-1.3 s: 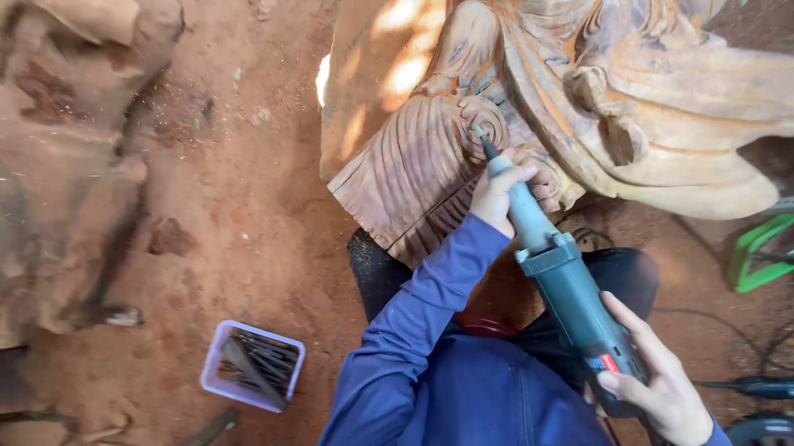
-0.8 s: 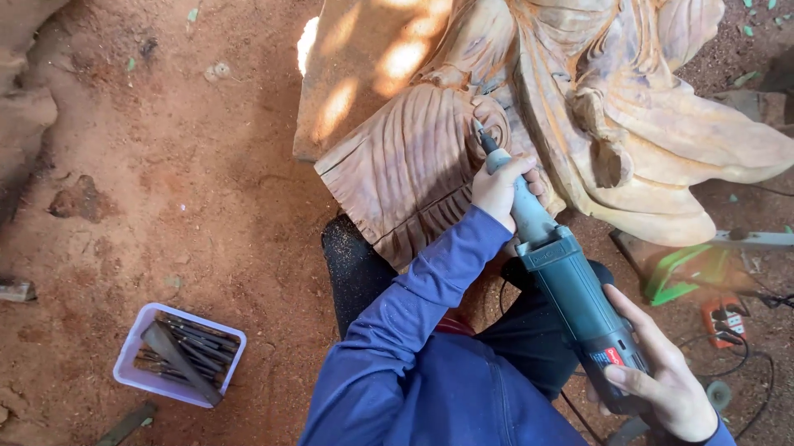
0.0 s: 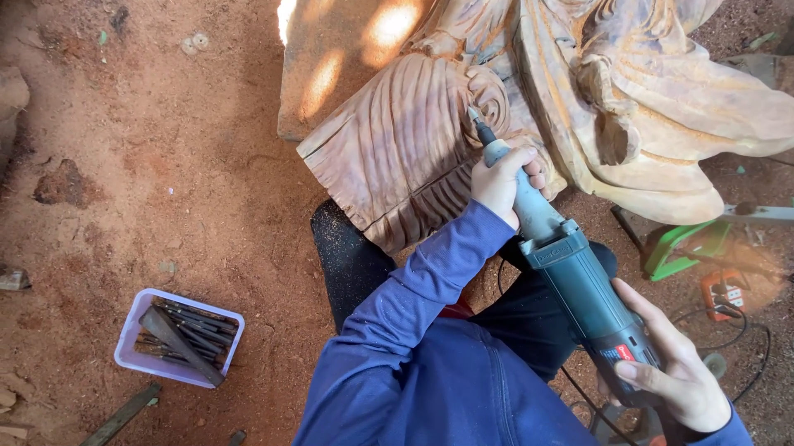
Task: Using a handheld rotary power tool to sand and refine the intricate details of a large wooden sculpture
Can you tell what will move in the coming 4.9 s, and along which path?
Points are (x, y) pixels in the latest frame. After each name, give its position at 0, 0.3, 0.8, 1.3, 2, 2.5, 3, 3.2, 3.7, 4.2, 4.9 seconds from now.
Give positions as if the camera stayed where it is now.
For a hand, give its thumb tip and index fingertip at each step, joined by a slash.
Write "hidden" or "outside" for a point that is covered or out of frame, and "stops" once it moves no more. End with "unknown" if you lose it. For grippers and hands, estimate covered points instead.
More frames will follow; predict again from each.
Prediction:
teal rotary die grinder: (568, 274) (573, 275) (578, 277) (584, 278) (591, 278) (609, 265) (650, 226) (645, 225) (648, 233) stops
left hand: (536, 150)/(521, 163) (539, 156)/(528, 165) (543, 162)/(537, 167) (547, 162)/(548, 164) (558, 160)/(548, 169) (586, 157)/(595, 153) (576, 137)/(587, 124) (572, 136)/(587, 125) (576, 146)/(587, 127) (574, 151)/(588, 128) (570, 154)/(570, 161)
right hand: (617, 366)/(620, 284) (621, 367)/(620, 286) (624, 366)/(621, 291) (629, 366)/(623, 293) (636, 368)/(630, 294) (640, 349)/(645, 288) (711, 313)/(703, 239) (704, 316)/(698, 239) (712, 328)/(701, 253) (715, 333)/(699, 254) (708, 322)/(698, 251)

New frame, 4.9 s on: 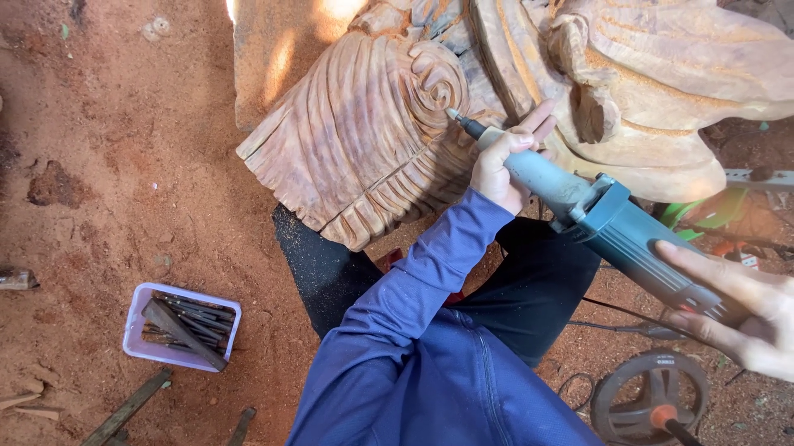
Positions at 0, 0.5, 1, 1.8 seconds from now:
left hand: (529, 137)/(528, 146) (525, 140)/(524, 146) (531, 136)/(551, 116) (535, 128)/(551, 104)

